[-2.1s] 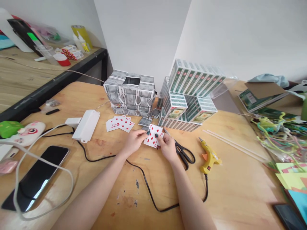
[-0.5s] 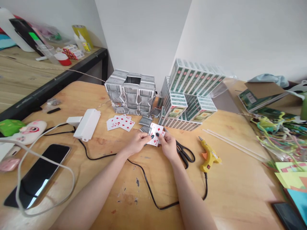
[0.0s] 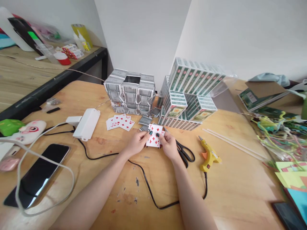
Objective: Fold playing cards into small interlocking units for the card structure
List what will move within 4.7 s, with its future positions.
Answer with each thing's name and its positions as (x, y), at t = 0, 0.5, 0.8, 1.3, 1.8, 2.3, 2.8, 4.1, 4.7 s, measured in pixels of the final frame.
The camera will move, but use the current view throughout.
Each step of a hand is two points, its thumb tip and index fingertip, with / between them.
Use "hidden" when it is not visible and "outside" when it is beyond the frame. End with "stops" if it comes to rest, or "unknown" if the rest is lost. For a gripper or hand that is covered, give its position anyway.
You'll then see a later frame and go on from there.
right hand: (158, 135)/(158, 139) (157, 135)/(156, 138) (157, 135)/(156, 139) (156, 135)/(157, 140) (157, 135)/(156, 137) (157, 136)/(156, 137) (157, 136)/(156, 136) (157, 134)/(157, 136) (160, 134)/(156, 131)

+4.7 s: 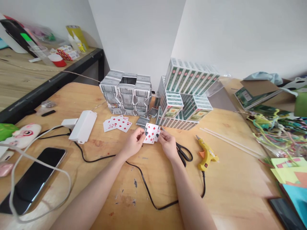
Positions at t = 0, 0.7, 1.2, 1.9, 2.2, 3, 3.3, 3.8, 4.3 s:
red diamond playing cards, paired: (151, 134) (155, 133) (156, 134) (156, 134) (159, 136) (155, 133) (151, 134) (151, 132) (155, 130)
left hand: (146, 135)/(145, 137) (150, 140)/(148, 146) (151, 142)/(151, 146) (151, 143)/(151, 146) (152, 144)/(153, 147) (149, 140)/(148, 145) (146, 137)/(144, 141) (146, 135)/(144, 140) (150, 138)/(150, 139)
right hand: (157, 135)/(154, 132) (159, 136)/(158, 132) (160, 137)/(160, 131) (161, 136)/(160, 131) (163, 136)/(162, 133) (161, 136)/(157, 138) (157, 137)/(153, 139) (157, 136)/(152, 137) (159, 136)/(158, 133)

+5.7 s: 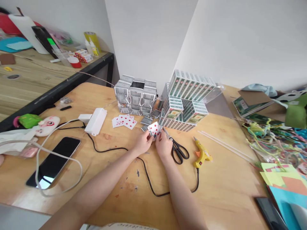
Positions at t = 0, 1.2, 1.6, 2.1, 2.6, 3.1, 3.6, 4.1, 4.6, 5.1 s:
red diamond playing cards, paired: (154, 130) (153, 133) (152, 132) (153, 133) (149, 132) (146, 133) (146, 131) (152, 134) stops
left hand: (153, 137)/(152, 139) (150, 131)/(147, 137) (151, 130)/(148, 137) (151, 130)/(147, 137) (155, 134)/(153, 136) (151, 128)/(153, 131) (153, 132)/(153, 132) (151, 131)/(151, 131) (151, 133)/(153, 132) (151, 134)/(153, 131)
right hand: (160, 135)/(161, 131) (158, 132)/(147, 143) (159, 131)/(148, 141) (154, 132)/(151, 141) (149, 137)/(148, 148) (152, 135)/(146, 144) (150, 136)/(146, 145) (158, 133)/(154, 135) (158, 134)/(155, 132) (157, 134)/(156, 132)

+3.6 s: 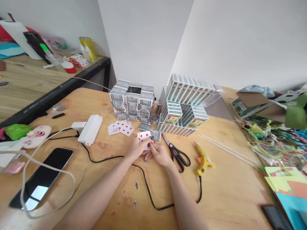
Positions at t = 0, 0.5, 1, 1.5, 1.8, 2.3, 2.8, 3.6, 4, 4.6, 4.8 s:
red diamond playing cards, paired: (145, 138) (151, 141) (153, 139) (153, 140) (153, 140) (153, 139) (153, 140) (153, 135) (153, 141) stops
left hand: (152, 139)/(152, 139) (150, 138)/(150, 138) (150, 141)/(152, 139) (150, 141)/(152, 138) (151, 140)/(151, 138) (148, 141)/(150, 137) (148, 141)/(151, 137) (149, 137)/(147, 128) (148, 139)/(153, 132) (148, 138)/(151, 138) (149, 139)/(153, 138)
right hand: (149, 144)/(144, 153) (157, 140)/(153, 142) (157, 141)/(154, 139) (157, 141)/(155, 138) (157, 141)/(154, 139) (157, 141)/(155, 138) (159, 141)/(155, 138) (159, 137)/(159, 140) (157, 140)/(158, 132) (155, 141)/(154, 139) (157, 141)/(153, 137)

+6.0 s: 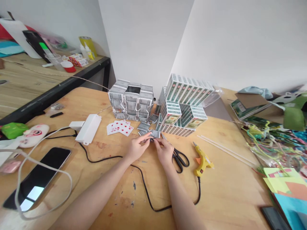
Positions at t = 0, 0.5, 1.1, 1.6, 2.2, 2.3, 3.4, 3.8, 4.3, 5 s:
left hand: (149, 141)/(151, 132) (147, 143)/(152, 133) (148, 140)/(152, 137) (147, 137)/(147, 132) (149, 135)/(151, 134) (147, 134)/(150, 136) (149, 137)/(152, 131) stops
right hand: (155, 140)/(154, 140) (156, 140)/(154, 140) (157, 140)/(154, 139) (160, 140)/(158, 141) (157, 141)/(155, 139) (159, 141)/(157, 140) (159, 138)/(157, 135) stops

